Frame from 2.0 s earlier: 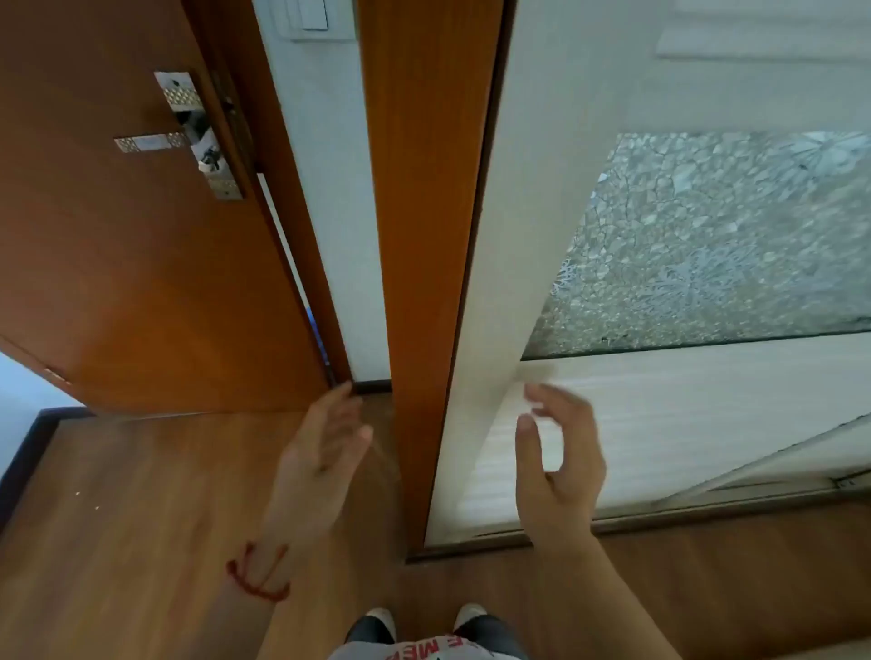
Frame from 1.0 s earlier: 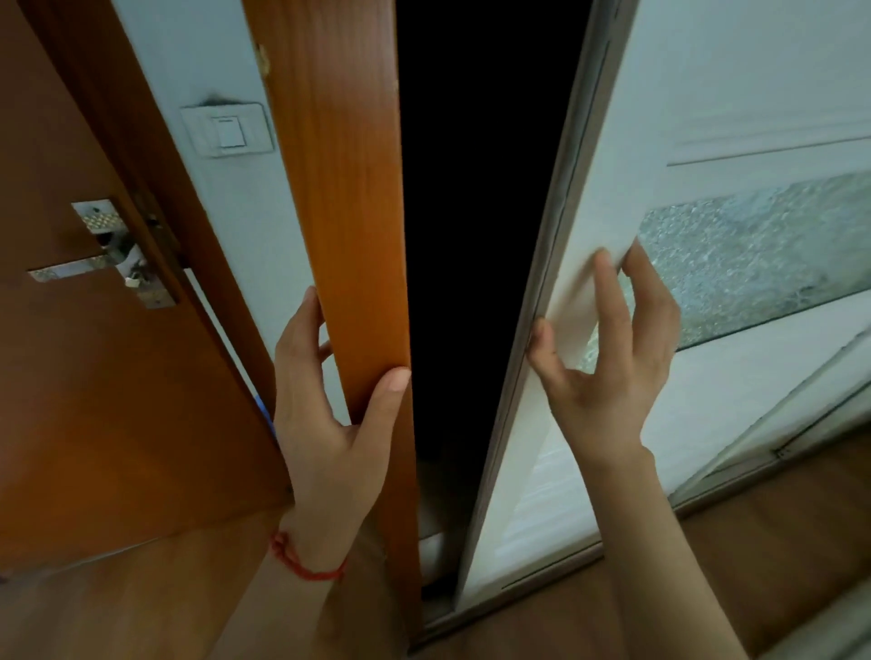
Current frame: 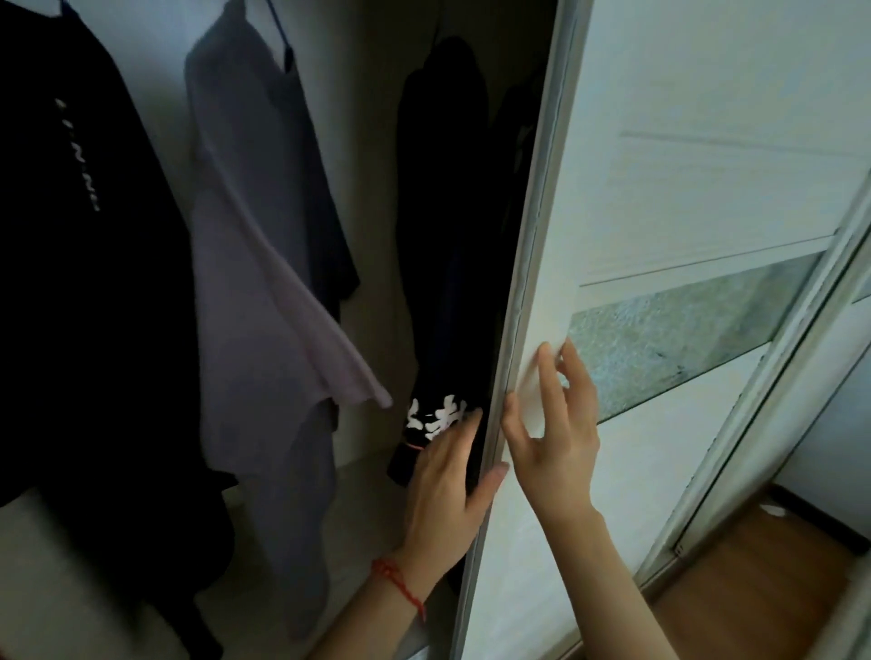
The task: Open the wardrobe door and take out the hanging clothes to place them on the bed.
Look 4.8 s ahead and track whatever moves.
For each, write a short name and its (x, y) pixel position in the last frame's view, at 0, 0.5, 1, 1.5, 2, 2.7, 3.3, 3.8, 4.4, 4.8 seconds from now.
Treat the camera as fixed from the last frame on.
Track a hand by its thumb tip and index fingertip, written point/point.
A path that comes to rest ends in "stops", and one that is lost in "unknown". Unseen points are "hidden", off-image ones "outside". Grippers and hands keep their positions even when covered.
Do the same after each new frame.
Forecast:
white sliding wardrobe door: (674, 340) (738, 320) (774, 303) (757, 335) stops
navy pants with white print on a purple hanger: (438, 272) (438, 272) (438, 272) (451, 293) (429, 288) (434, 262) (438, 243) (478, 313) (569, 419) (628, 422)
black drawstring pants on a purple hanger: (501, 259) (501, 259) (501, 259) (501, 259) (501, 259) (542, 254) (554, 225) (638, 302) (828, 461) outside
left hand: (509, 454)/(485, 399) (564, 365)/(555, 331) (482, 130)/(447, 96) (483, 98)/(467, 127) (454, 64)/(446, 98) (433, 85)/(432, 96) (445, 62)/(448, 97) (485, 198)/(469, 248) (580, 268)/(553, 341) (688, 346)/(656, 432)
right hand: (514, 383)/(545, 343) (600, 355)/(631, 315) (650, 338)/(671, 303) (669, 333)/(690, 301) (617, 164)/(628, 130) (573, 103)/(576, 111) (592, 82)/(588, 102) (738, 214)/(748, 262) outside outside

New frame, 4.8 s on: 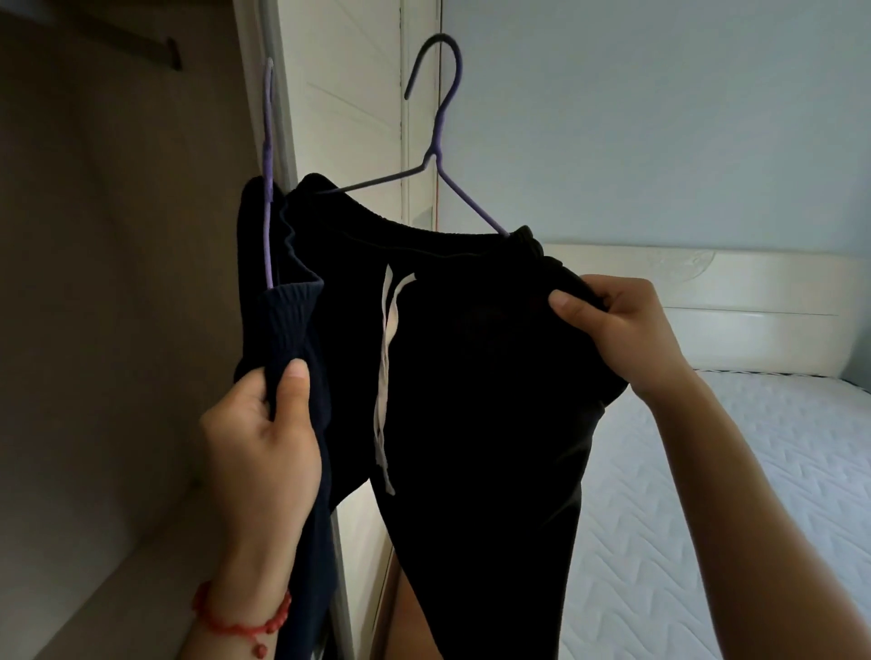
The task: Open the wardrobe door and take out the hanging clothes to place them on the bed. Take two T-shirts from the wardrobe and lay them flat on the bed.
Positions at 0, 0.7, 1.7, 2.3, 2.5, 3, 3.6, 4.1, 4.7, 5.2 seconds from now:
navy pants with white print on a purple hanger: (299, 422) (619, 403) outside hidden hidden hidden hidden hidden hidden hidden
black drawstring pants on a purple hanger: (470, 435) (824, 570) outside outside stops
left hand: (297, 358)/(298, 426) (680, 413)/(699, 473) outside (496, 591)/(485, 571) (353, 595)/(344, 574) outside (85, 647)/outside outside unknown
right hand: (550, 292)/(575, 324) outside outside (622, 615)/(621, 598) (499, 560)/(496, 542) (323, 538)/(323, 533) (128, 477)/(107, 475) outside outside outside

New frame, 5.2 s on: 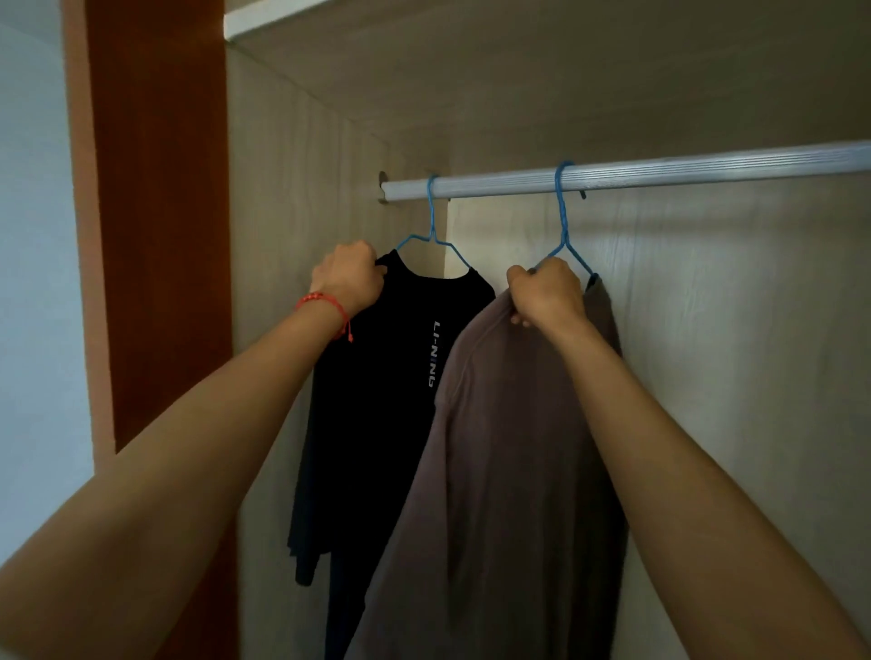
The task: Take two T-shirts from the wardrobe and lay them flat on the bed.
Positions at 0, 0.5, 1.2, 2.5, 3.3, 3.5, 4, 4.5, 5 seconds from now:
black Li-Ning T-shirt on a blue hanger: (381, 429) (393, 426) outside hidden hidden hidden hidden hidden hidden
gray-purple cat T-shirt on a blue hanger: (517, 476) (510, 459) (476, 649) hidden hidden hidden hidden outside outside
left hand: (382, 264)/(366, 270) (368, 246)/(358, 264) (92, 336)/(87, 389) unknown
right hand: (518, 268)/(516, 298) (522, 260)/(522, 285) (465, 326)/(460, 366) unknown

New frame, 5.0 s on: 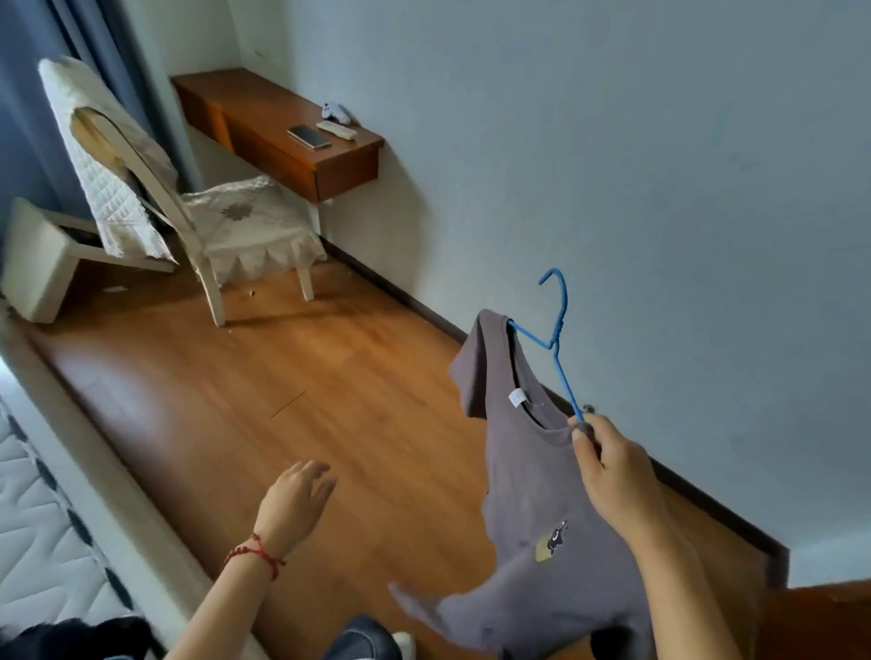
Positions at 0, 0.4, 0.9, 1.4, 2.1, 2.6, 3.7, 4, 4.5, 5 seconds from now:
gray-purple cat T-shirt on a blue hanger: (544, 517) (489, 390) (379, 337) (231, 298) (60, 195) outside outside outside outside outside
left hand: (333, 473)/(328, 465) (282, 440)/(273, 437) (222, 457)/(207, 464) (91, 384)/(83, 395) outside outside outside outside outside outside
right hand: (575, 429)/(569, 421) (498, 333)/(494, 333) (364, 271)/(358, 270) (202, 222)/(197, 222) (17, 124)/(17, 130) outside outside outside outside outside

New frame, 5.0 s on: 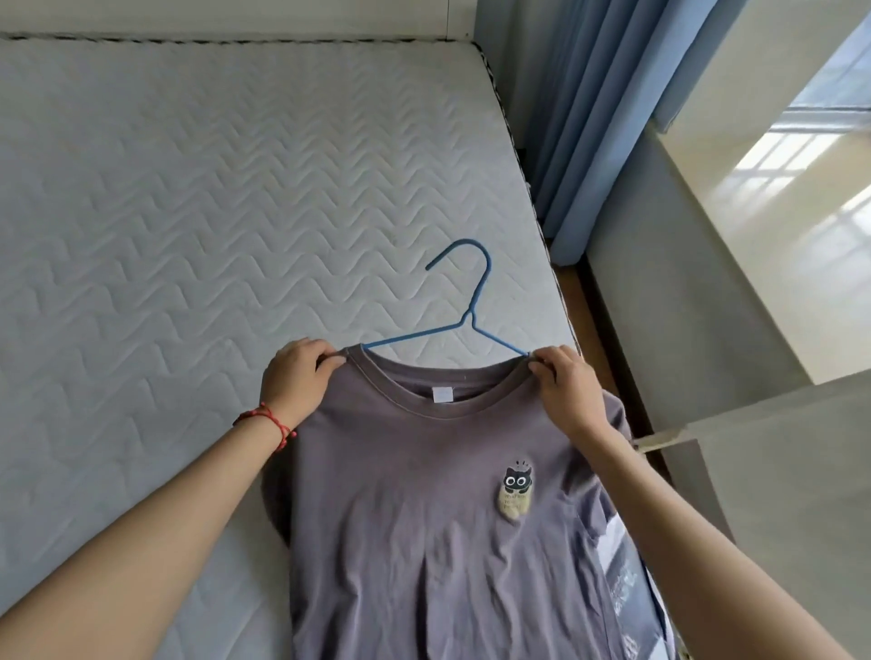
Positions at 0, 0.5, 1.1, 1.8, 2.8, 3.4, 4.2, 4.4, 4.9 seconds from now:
gray-purple cat T-shirt on a blue hanger: (442, 524) (440, 511) (440, 523) (442, 523) (445, 525) (450, 519) (440, 530) (439, 535) (440, 553)
left hand: (339, 353)/(333, 360) (394, 417)/(386, 405) (447, 489)/(431, 469) (446, 491)/(430, 469) (274, 466)/(281, 463) (310, 456)/(301, 455) (212, 535)/(225, 532) (234, 547)/(235, 537) (227, 608)/(227, 607)
right hand: (537, 362)/(532, 358) (516, 396)/(517, 383) (569, 430)/(576, 419) (512, 435)/(515, 413) (419, 478)/(426, 452) (419, 478)/(426, 450) (420, 479)/(426, 453) (420, 480)/(426, 454) (411, 512)/(423, 478)

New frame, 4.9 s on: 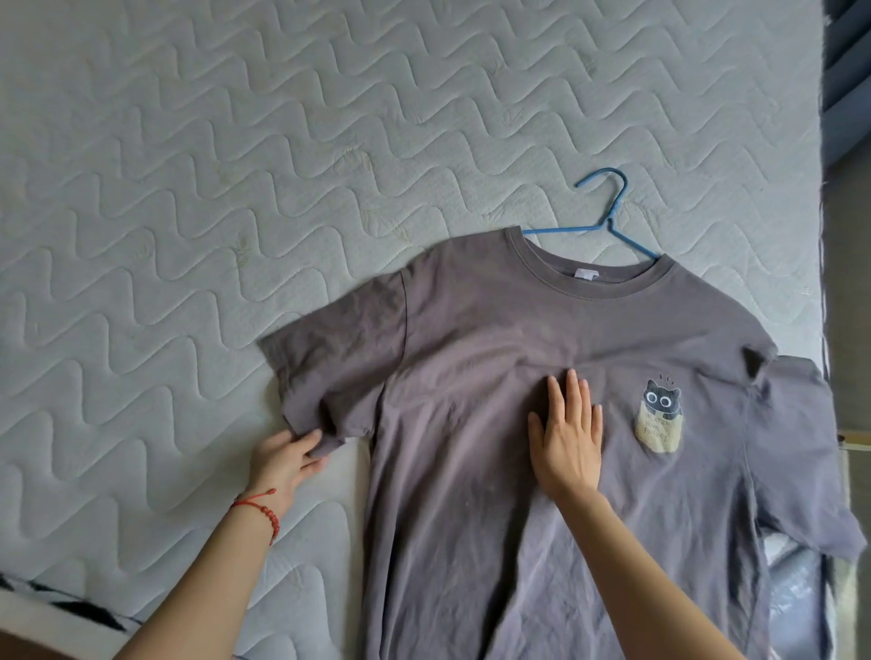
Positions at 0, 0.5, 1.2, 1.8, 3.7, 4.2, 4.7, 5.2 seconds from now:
gray-purple cat T-shirt on a blue hanger: (565, 469) (550, 493) (533, 504) (542, 523) (371, 337) (371, 337) hidden hidden
left hand: (316, 432)/(316, 431) (383, 494)/(376, 512) (365, 556)/(350, 565) (345, 651)/(317, 612) unknown
right hand: (536, 411)/(553, 379) (623, 546)/(641, 517) (749, 652)/outside outside outside outside outside outside

